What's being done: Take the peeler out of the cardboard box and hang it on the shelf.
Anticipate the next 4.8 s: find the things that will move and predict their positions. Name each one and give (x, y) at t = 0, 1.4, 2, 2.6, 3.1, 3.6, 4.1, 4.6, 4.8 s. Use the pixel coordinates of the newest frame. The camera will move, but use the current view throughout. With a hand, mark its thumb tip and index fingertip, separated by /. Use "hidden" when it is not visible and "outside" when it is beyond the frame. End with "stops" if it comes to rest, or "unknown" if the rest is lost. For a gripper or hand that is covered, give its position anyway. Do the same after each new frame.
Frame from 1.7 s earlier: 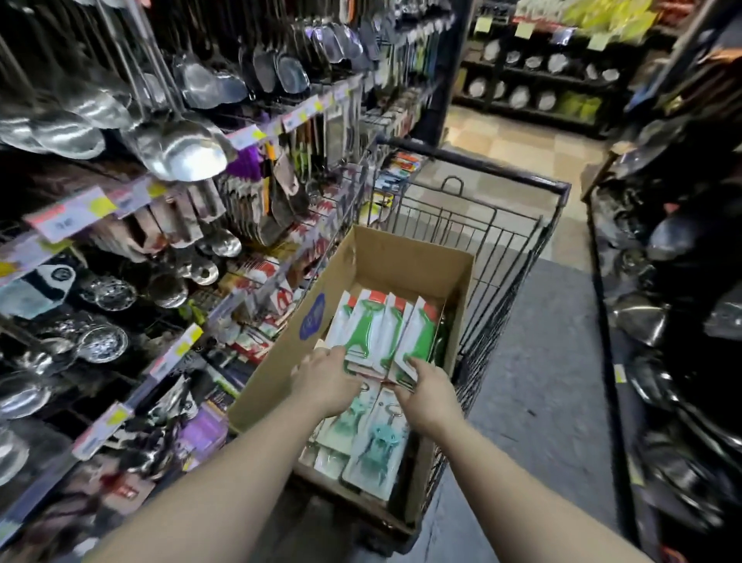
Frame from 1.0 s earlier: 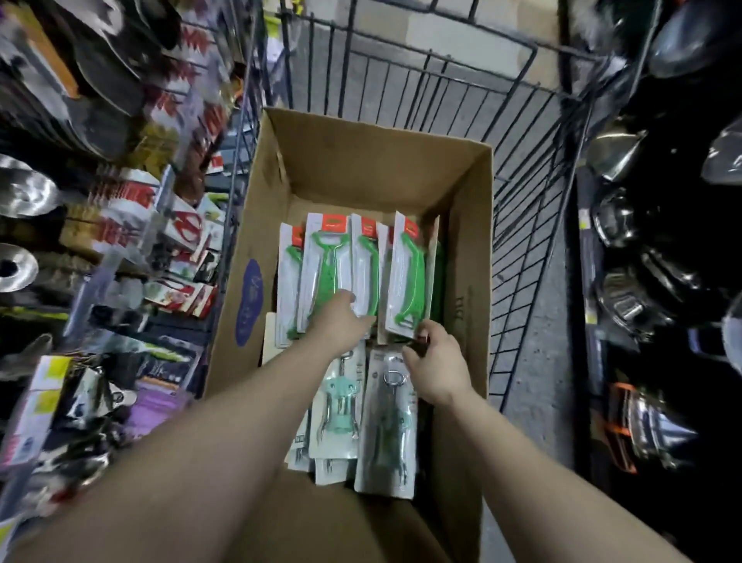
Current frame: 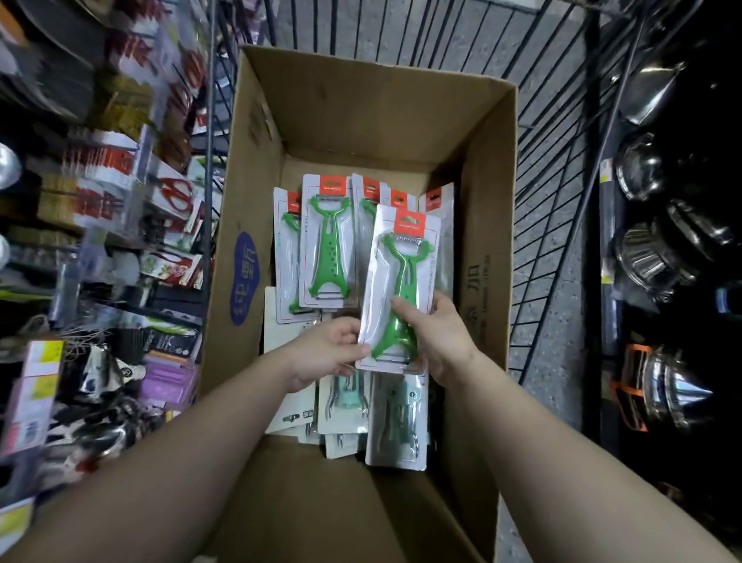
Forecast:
green peeler in blister pack: (400, 290) (398, 353) outside hidden hidden hidden hidden hidden hidden
green peeler in blister pack: (328, 241) (310, 342) outside hidden hidden hidden hidden hidden hidden
left hand: (370, 349)/(375, 342) (346, 399)/(281, 337) outside unknown
right hand: (387, 299)/(404, 295) (389, 382)/(407, 359) outside unknown

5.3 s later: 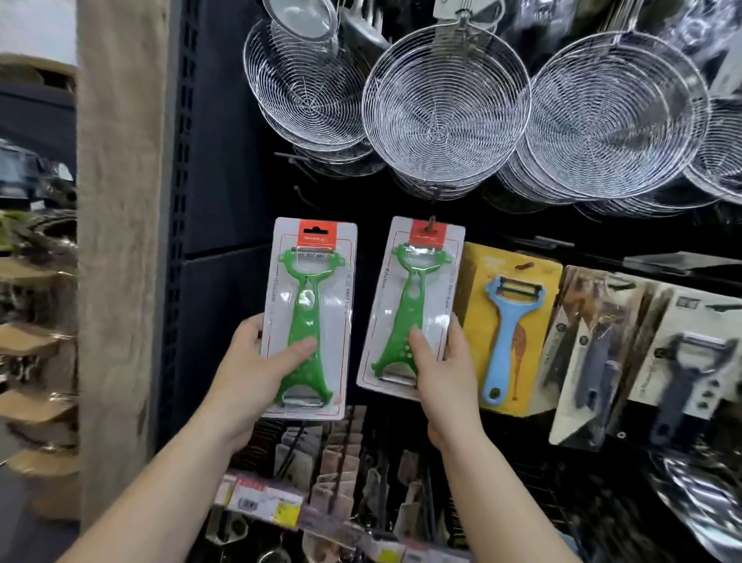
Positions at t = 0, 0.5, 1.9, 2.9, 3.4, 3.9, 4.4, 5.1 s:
green peeler in blister pack: (307, 318) (316, 335) (411, 307) (410, 282) hidden hidden hidden hidden
left hand: (313, 340)/(292, 316) (319, 359)/(299, 331) (403, 344)/(391, 331) (425, 518)/(421, 473) outside unknown
right hand: (411, 328)/(436, 301) (411, 325)/(446, 318) (414, 346)/(434, 315) (434, 524)/(458, 497) outside unknown

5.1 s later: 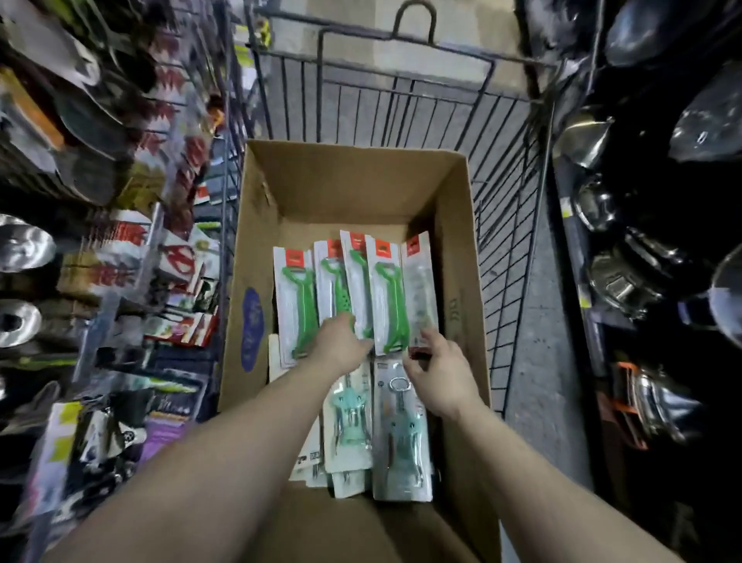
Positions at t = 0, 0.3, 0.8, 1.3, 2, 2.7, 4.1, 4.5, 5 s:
green peeler in blister pack: (388, 295) (388, 295) (384, 311) (406, 342) (397, 336) (406, 307) hidden hidden hidden
green peeler in blister pack: (358, 284) (358, 284) (358, 284) (364, 286) (348, 297) (320, 321) hidden hidden hidden
left hand: (371, 339)/(347, 318) (381, 319)/(365, 311) (362, 332)/(361, 336) (363, 313)/(350, 308) (322, 321)/(325, 316) (362, 388)/(292, 339) unknown
right hand: (405, 358)/(424, 327) (405, 363)/(419, 338) (389, 343)/(417, 322) (391, 356)/(411, 344) (381, 349)/(409, 332) (420, 362)/(428, 330) unknown

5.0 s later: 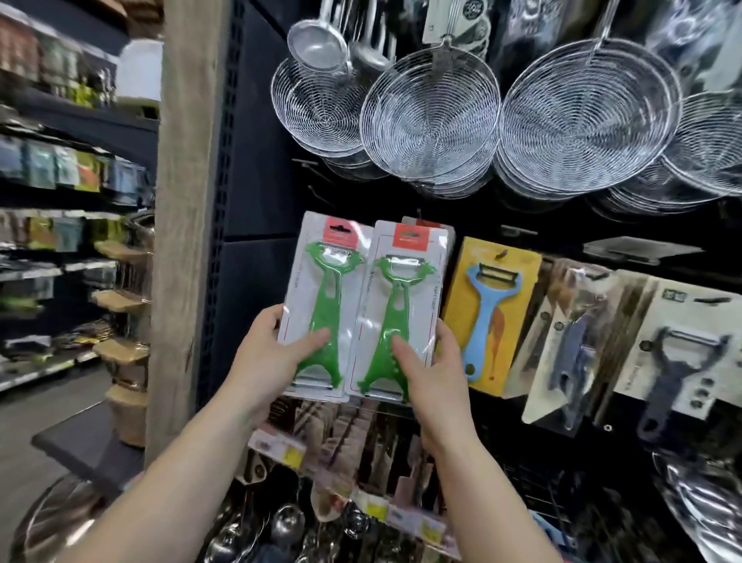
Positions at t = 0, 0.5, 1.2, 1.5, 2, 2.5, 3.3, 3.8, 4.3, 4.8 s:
green peeler in blister pack: (398, 311) (406, 287) (393, 283) (395, 283) (393, 285) (400, 282) (399, 287) (394, 284) (391, 257) (344, 335)
green peeler in blister pack: (325, 306) (338, 278) (329, 279) (333, 280) (328, 284) (335, 288) (337, 293) (340, 297) (335, 303) (312, 310)
left hand: (329, 331)/(307, 309) (339, 306)/(320, 281) (327, 306)/(315, 281) (328, 307)/(318, 283) (326, 309)/(314, 285) (332, 311)/(320, 288) (333, 314)/(327, 295) (336, 319)/(336, 306) (333, 320)/(328, 313) (326, 338)/(321, 330)
right hand: (392, 332)/(421, 309) (398, 313)/(429, 288) (387, 306)/(442, 278) (387, 303)/(440, 279) (385, 297)/(438, 276) (394, 299)/(447, 273) (394, 302)/(444, 279) (388, 315)/(416, 300) (375, 324)/(408, 300) (341, 366)/(356, 354)

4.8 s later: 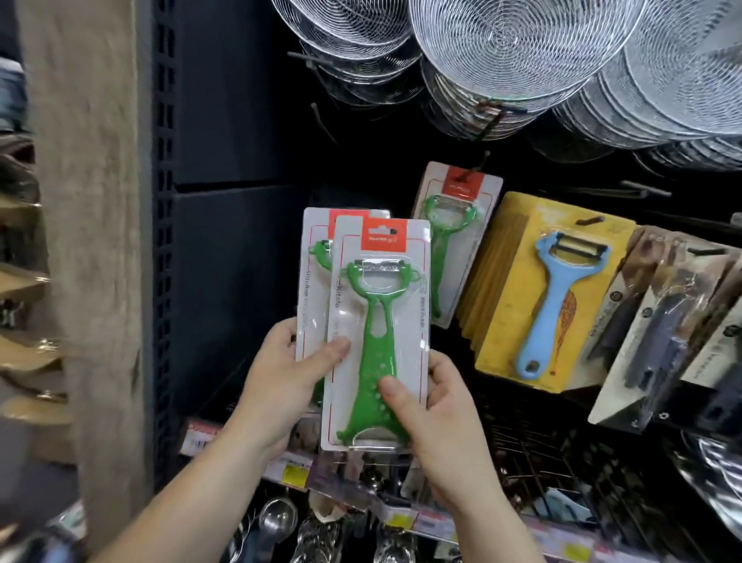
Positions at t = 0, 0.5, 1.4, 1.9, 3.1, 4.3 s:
green peeler in blister pack: (377, 334) (364, 327) (363, 314) (371, 315) (388, 334) (416, 328)
green peeler in blister pack: (320, 296) (301, 305) (292, 294) (303, 279) (317, 307) (361, 272)
left hand: (345, 337)/(333, 322) (333, 324)/(336, 322) (329, 315)/(330, 308) (347, 325)/(331, 309) (353, 331)/(360, 328) (363, 319)/(365, 311)
right hand: (384, 384)/(391, 357) (395, 399)/(372, 399) (393, 411)/(382, 406) (403, 408)/(394, 420) (384, 445)/(391, 392) (409, 339)/(426, 310)

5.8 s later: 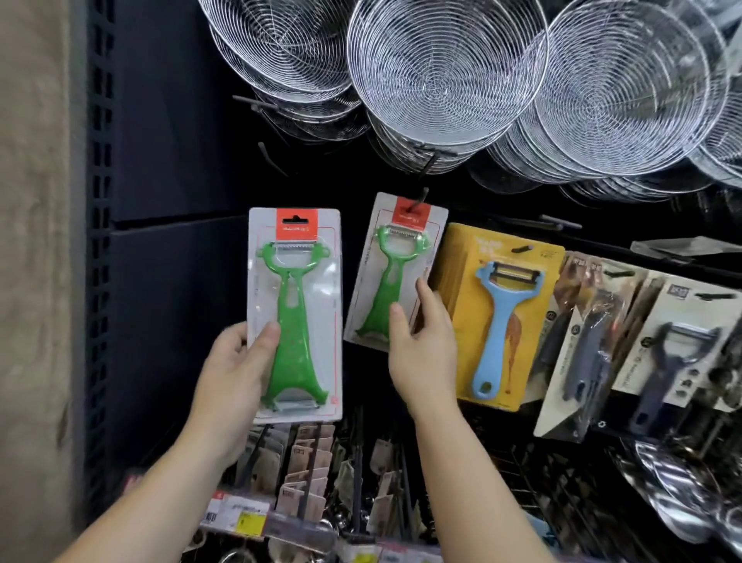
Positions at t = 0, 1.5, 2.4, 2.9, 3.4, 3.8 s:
green peeler in blister pack: (294, 315) (396, 294) (393, 269) hidden hidden hidden
left hand: (271, 324)/(282, 324) (395, 301)/(379, 295) (429, 548)/(416, 495) outside unknown
right hand: (394, 301)/(418, 273) (397, 298)/(417, 272) outside/(463, 525) outside unknown

